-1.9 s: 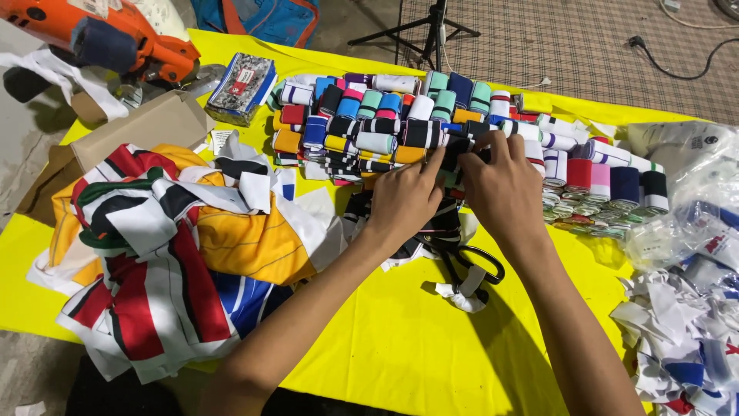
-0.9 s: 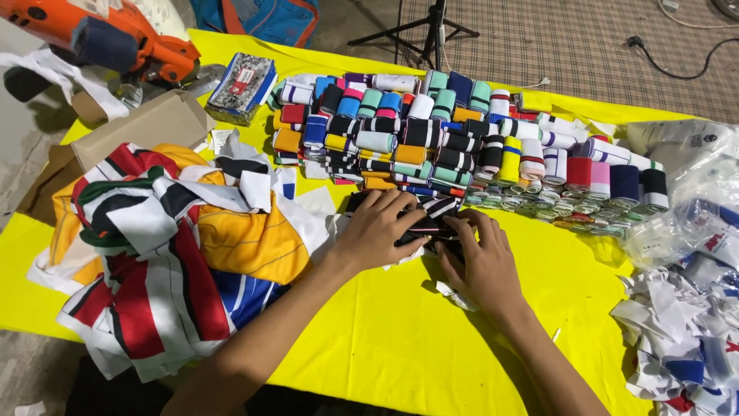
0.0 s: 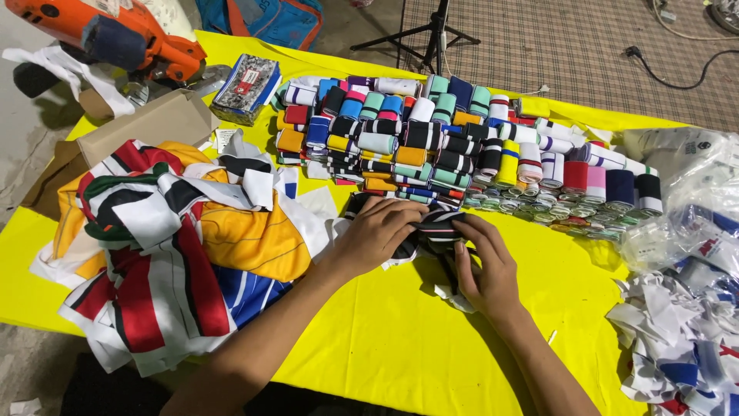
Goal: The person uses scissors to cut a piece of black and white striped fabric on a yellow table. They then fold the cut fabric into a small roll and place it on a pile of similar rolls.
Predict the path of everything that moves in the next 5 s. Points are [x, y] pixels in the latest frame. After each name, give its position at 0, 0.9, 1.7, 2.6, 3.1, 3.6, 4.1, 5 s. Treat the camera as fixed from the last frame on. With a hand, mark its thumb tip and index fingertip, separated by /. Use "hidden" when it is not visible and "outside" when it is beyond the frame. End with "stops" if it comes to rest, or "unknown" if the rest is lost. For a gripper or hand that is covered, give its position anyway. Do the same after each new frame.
black and white striped fabric: [416, 225] [388, 220] [350, 217] [387, 234] [417, 245] [397, 245] [404, 250] [400, 239]
large black scissors: [448, 259] [457, 274] [479, 265] [536, 274] stops
left hand: [413, 226]/[422, 221] [341, 184]/[348, 179] [290, 173]/[314, 183] [393, 218]/[400, 226] [435, 277]/[427, 271] [420, 250]/[436, 235] [429, 268]/[445, 253] [402, 200]/[423, 196]
right hand: [462, 247]/[454, 223] [480, 303]/[470, 247] [491, 292]/[477, 257] [414, 280]/[424, 258] [493, 234]/[489, 226] [466, 248]/[458, 250] [467, 241]/[462, 239] [454, 288]/[457, 290]

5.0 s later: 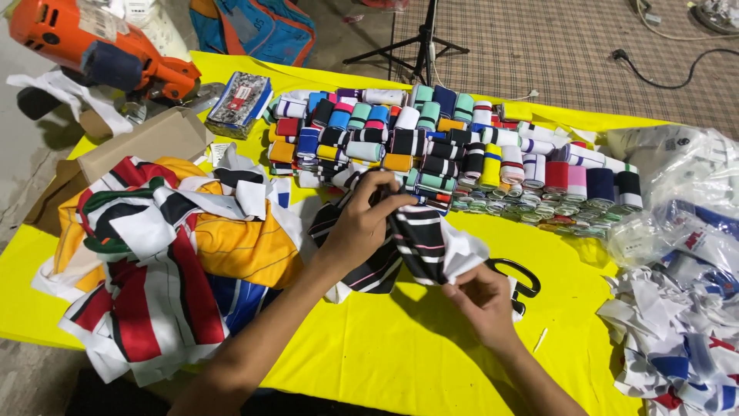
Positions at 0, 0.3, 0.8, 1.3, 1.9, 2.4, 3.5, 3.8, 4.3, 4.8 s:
black and white striped fabric: [390, 243] [388, 226] [380, 236] [381, 235] [361, 230] [369, 232] [364, 232] [363, 232] [369, 236] [370, 237]
large black scissors: [503, 273] [503, 273] [503, 273] [503, 273] [503, 273] [503, 273] [476, 246] [470, 246] [469, 261] [462, 325]
left hand: [391, 205]/[411, 200] [419, 288]/[417, 287] [407, 237]/[435, 227] [415, 245]/[407, 258] [393, 232]/[378, 213] [408, 232]/[406, 245] [384, 222]/[389, 219] [372, 213]/[368, 215] [402, 233]/[390, 249] [406, 233]/[397, 227]
right hand: [445, 289]/[448, 291] [459, 273]/[464, 275] [438, 290]/[447, 297] [469, 265]/[465, 274] [464, 259]/[474, 239] [479, 259]/[474, 266] [493, 291]/[497, 266] [499, 315]/[504, 270] [496, 327]/[504, 291] [452, 325]/[454, 332]

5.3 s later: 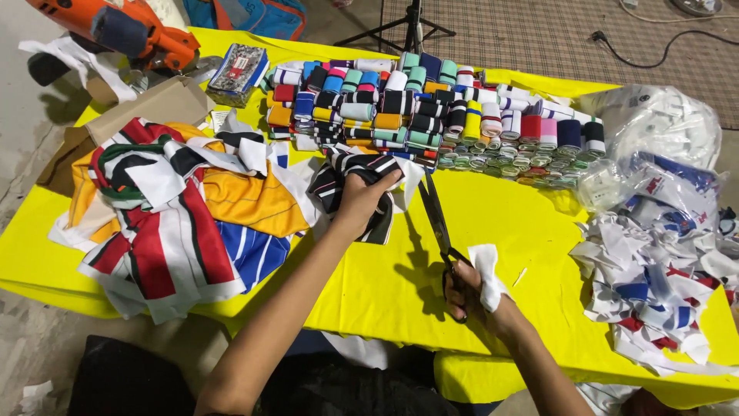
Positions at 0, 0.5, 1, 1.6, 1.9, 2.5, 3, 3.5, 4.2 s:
left hand: [398, 176]/[386, 173] [401, 169]/[401, 166] [407, 181]/[404, 179] [405, 188]/[401, 200] [412, 189]/[400, 181] [414, 201]/[405, 181] [418, 203]/[406, 195] [419, 202]/[410, 191] [414, 215]/[408, 199]
right hand: [456, 263]/[448, 278] [459, 276]/[443, 292] [464, 277]/[443, 292] [453, 305]/[441, 306] [445, 299]/[436, 307] [455, 298]/[441, 304] stops

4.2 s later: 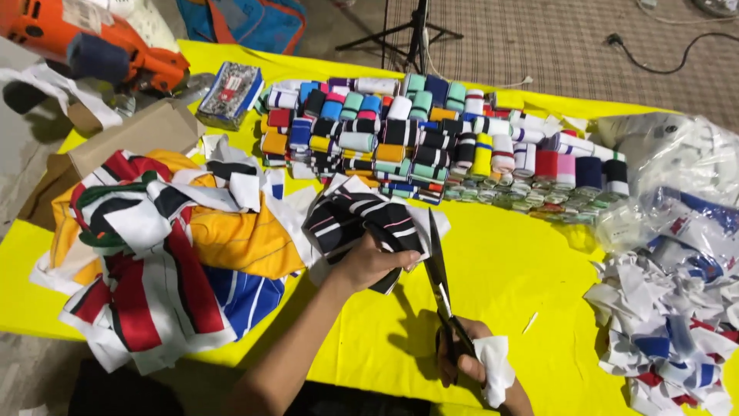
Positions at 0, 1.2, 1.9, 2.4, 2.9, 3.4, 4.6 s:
black and white striped fabric: [364, 229] [350, 237] [363, 232] [364, 246] [365, 238] stops
large black scissors: [443, 298] [434, 291] [473, 231] [480, 223] [506, 214] [503, 214] [500, 231]
left hand: [418, 258]/[412, 239] [389, 206]/[364, 175] [417, 271]/[420, 267] [399, 261]/[368, 227] [415, 266]/[407, 248] [429, 271]/[435, 245] [428, 247]/[423, 220]
right hand: [464, 363]/[444, 355] [447, 348]/[441, 356] [444, 268]/[450, 282] [440, 274]/[447, 269] [461, 260]/[469, 255] [460, 255]/[469, 249] [455, 269]/[466, 278]

